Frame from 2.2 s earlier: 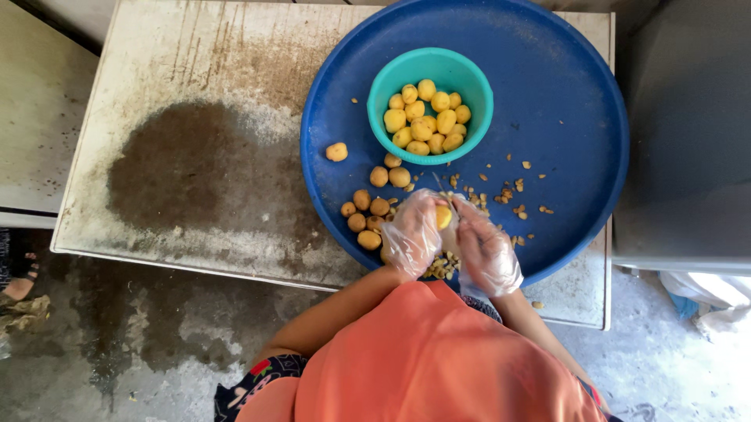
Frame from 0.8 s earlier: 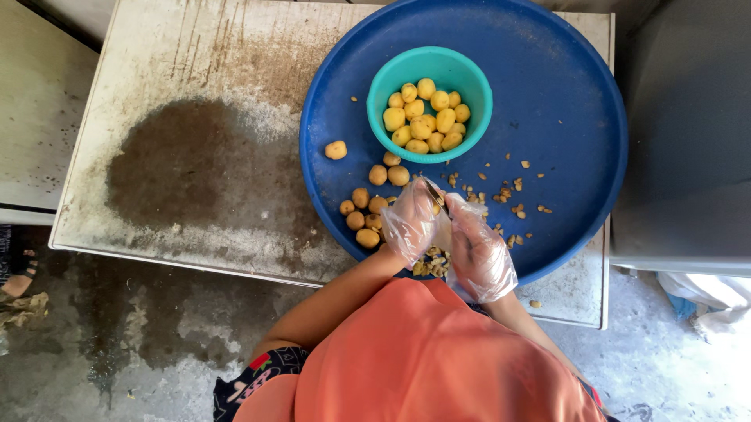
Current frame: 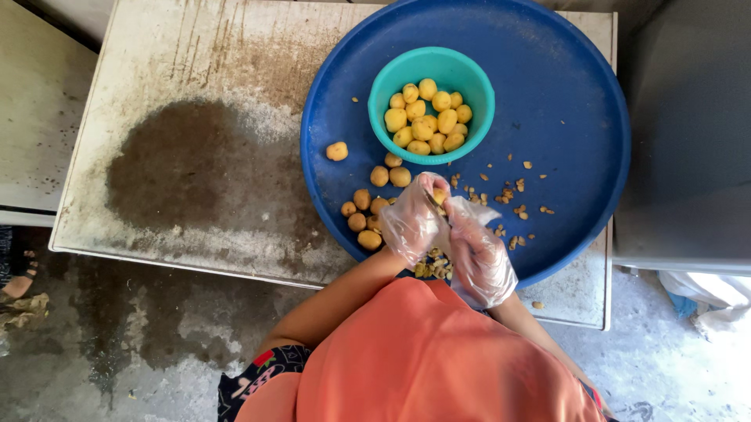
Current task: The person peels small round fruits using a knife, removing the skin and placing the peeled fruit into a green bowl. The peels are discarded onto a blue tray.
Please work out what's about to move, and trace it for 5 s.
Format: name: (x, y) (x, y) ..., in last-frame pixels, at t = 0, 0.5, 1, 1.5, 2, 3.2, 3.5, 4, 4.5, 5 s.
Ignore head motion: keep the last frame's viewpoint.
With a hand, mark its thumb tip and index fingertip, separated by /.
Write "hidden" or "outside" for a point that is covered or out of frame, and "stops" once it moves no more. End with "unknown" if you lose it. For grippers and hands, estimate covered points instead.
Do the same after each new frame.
small yellow round fruit: (439, 198) (439, 200) (439, 204) (437, 193) (449, 209) (448, 205) (442, 200) (438, 192) stops
small paring knife: (438, 206) (439, 196) (449, 198) (432, 203) (455, 186) (450, 183) (451, 195) (434, 201) (436, 198) (434, 195)
left hand: (434, 181)/(444, 191) (430, 186)/(439, 189) (434, 181)/(445, 187) (427, 183)/(437, 187) (442, 199)/(447, 197) (451, 198)/(447, 192) (442, 211)/(439, 184) (427, 193)/(444, 200) (448, 213)/(447, 196) (446, 216)/(440, 202)
right hand: (456, 232)/(448, 209) (458, 225)/(446, 195) (462, 225)/(457, 197) (456, 232)/(445, 203) (472, 215)/(469, 188) (467, 219)/(463, 193) (470, 227)/(462, 197) (461, 235)/(448, 204) (459, 226)/(449, 198) (457, 225)/(451, 193)

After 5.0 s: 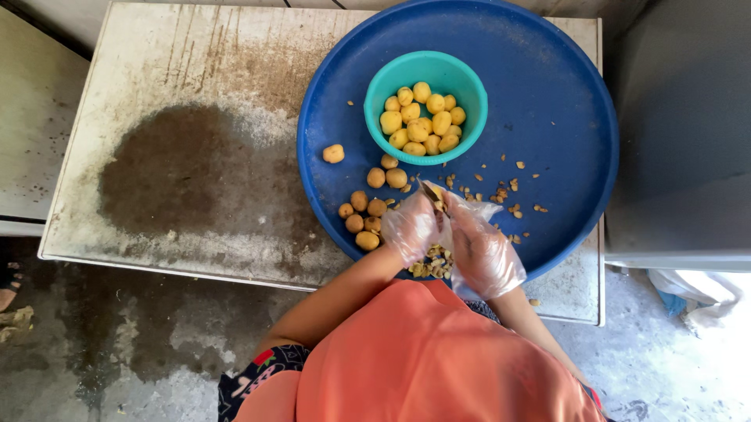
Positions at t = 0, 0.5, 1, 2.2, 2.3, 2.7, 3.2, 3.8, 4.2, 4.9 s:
small yellow round fruit: (434, 196) (443, 214) (437, 199) (448, 208) (446, 206) (441, 196) (437, 200) (453, 236) (443, 231) (431, 205)
small paring knife: (432, 197) (450, 191) (437, 205) (449, 184) (446, 188) (441, 197) (440, 202) (515, 253) (490, 243) (428, 219)
left hand: (443, 219)/(437, 205) (454, 222)/(443, 203) (441, 216)/(438, 196) (439, 202)/(445, 208) (433, 200)/(441, 202) (428, 194)/(437, 196) (423, 198)/(430, 200) (453, 249)/(444, 227) (451, 239)/(444, 228) (418, 207)/(434, 201)
right hand: (455, 227)/(448, 195) (472, 221)/(467, 194) (460, 235)/(452, 208) (469, 223)/(464, 192) (468, 224)/(463, 197) (460, 231)/(454, 204) (456, 230)/(449, 204) (526, 264)/(525, 245) (517, 259)/(511, 241) (456, 243)/(447, 217)

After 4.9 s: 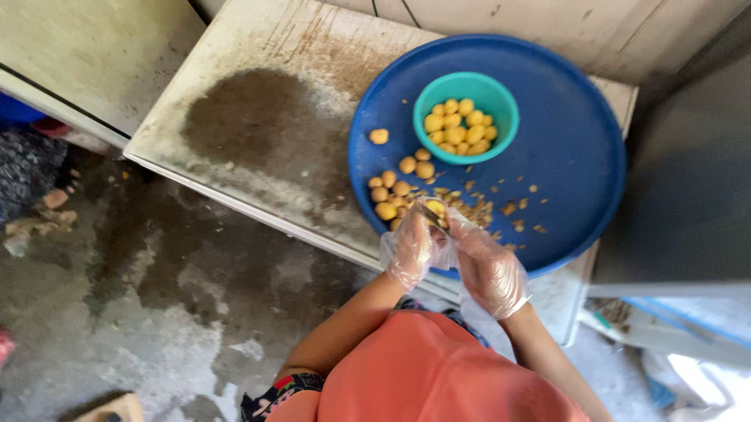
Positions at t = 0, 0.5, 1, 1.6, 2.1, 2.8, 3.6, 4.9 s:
small yellow round fruit: (434, 210) (447, 226) (438, 210) (444, 208) (430, 217) (416, 219) (425, 221) (433, 231)
small paring knife: (433, 219) (446, 194) (438, 220) (444, 218) (447, 214) (423, 231) (424, 229) (454, 227)
left hand: (422, 210)/(437, 206) (451, 236)/(439, 210) (449, 229)/(441, 205) (450, 222)/(432, 199) (450, 225)/(429, 204) (415, 231)/(403, 209) (439, 235)/(415, 210) (431, 228)/(421, 211)
right hand: (459, 245)/(452, 219) (467, 226)/(462, 201) (457, 252)/(452, 224) (464, 244)/(455, 220) (475, 241)/(463, 221) (454, 251)/(438, 230) (457, 251)/(439, 230) (477, 237)/(457, 249)

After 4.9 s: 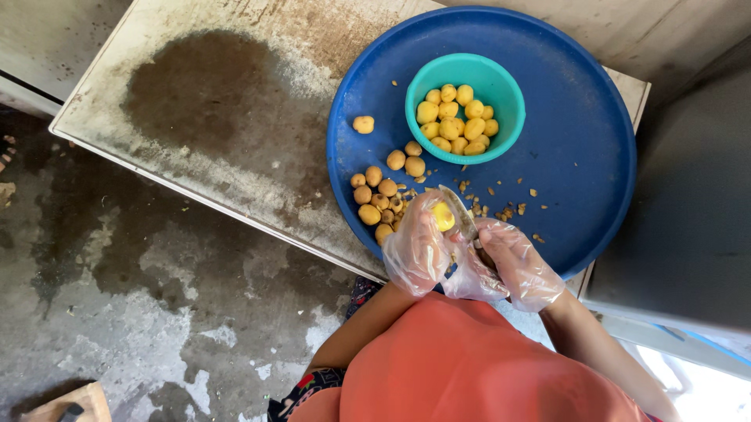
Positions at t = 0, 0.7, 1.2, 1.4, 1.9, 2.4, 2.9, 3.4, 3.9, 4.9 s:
small yellow round fruit: (442, 217) (447, 219) (450, 218) (451, 217) (454, 217) (459, 217) (461, 210) (452, 208) (451, 207) (446, 206)
small paring knife: (462, 218) (465, 218) (465, 220) (465, 219) (465, 221) (468, 219) (483, 213) (474, 214) (453, 209) (445, 211)
left hand: (441, 213)/(436, 194) (458, 224)/(444, 198) (464, 229)/(447, 203) (461, 219)/(448, 196) (454, 214)/(452, 199) (473, 232)/(461, 213) (456, 210)/(453, 194) (456, 214)/(445, 205) (456, 214)/(448, 207) (461, 213)/(452, 200)
right hand: (484, 232)/(460, 240) (483, 234)/(460, 240) (482, 232)/(464, 243) (484, 230)/(465, 248) (476, 232)/(462, 246) (480, 224)/(464, 242) (497, 233)/(474, 234) (488, 230)/(471, 224) (471, 225)/(451, 209) (461, 238)/(457, 216)

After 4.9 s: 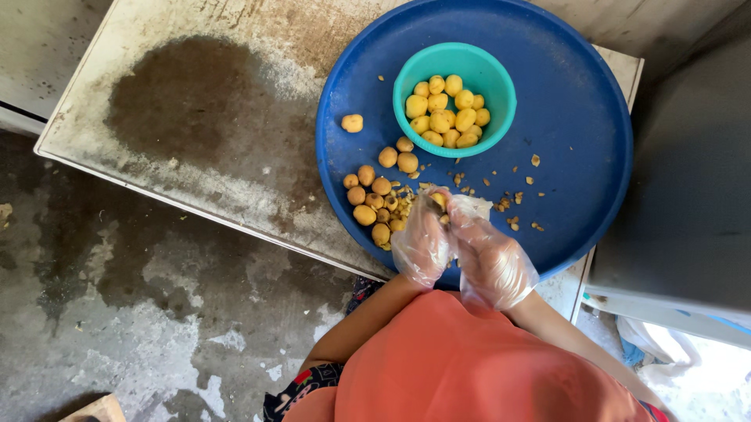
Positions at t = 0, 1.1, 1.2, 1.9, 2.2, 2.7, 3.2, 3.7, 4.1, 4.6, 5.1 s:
small yellow round fruit: (438, 203) (443, 211) (443, 208) (445, 209) (462, 224) (444, 209) (443, 209) (459, 222) (447, 215) (445, 213) (433, 212)
small paring knife: (437, 209) (449, 209) (446, 211) (442, 214) (465, 193) (442, 219) (435, 221) (456, 212) (445, 216) (446, 216) (436, 221)
left hand: (454, 209)/(443, 197) (458, 212)/(445, 195) (453, 208)/(448, 193) (456, 207)/(453, 202) (475, 219)/(463, 211) (435, 197)/(449, 201) (447, 202)/(443, 197) (466, 215)/(456, 209) (445, 206)/(447, 208) (443, 203)/(453, 205) (441, 203)/(427, 198)
right hand: (455, 234)/(449, 213) (471, 236)/(460, 209) (465, 239)/(456, 212) (468, 244)/(458, 218) (485, 224)/(477, 199) (465, 248)/(457, 226) (467, 245)/(453, 221) (476, 236)/(466, 223) (470, 242)/(462, 216) (467, 245)/(456, 215) (459, 250)/(447, 221)

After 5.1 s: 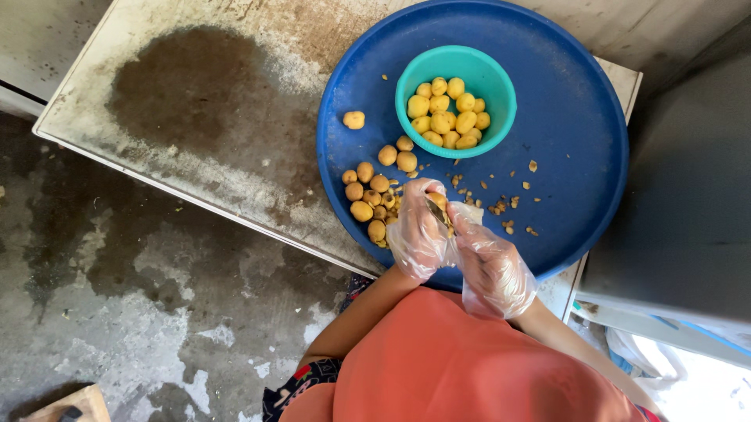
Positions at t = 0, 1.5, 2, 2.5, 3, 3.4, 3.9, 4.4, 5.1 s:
small yellow round fruit: (437, 203) (461, 217) (440, 201) (441, 204) (449, 208) (451, 210) (446, 203) (461, 217) (437, 206)
small paring knife: (438, 213) (463, 187) (441, 209) (442, 211) (449, 207) (464, 208) (448, 208) (460, 188) (436, 214)
left hand: (444, 195)/(432, 189) (476, 207)/(459, 202) (454, 200)/(445, 190) (453, 207)/(447, 200) (457, 212)/(442, 195) (471, 219)/(457, 201) (449, 204)/(444, 197) (469, 210)/(466, 211) (444, 195)/(422, 179)
right hand: (459, 244)/(449, 214) (472, 222)/(467, 196) (460, 241)/(452, 211) (464, 243)/(455, 215) (465, 232)/(457, 204) (479, 233)/(465, 206) (466, 237)/(458, 206) (472, 219)/(470, 191) (460, 242)/(449, 212)

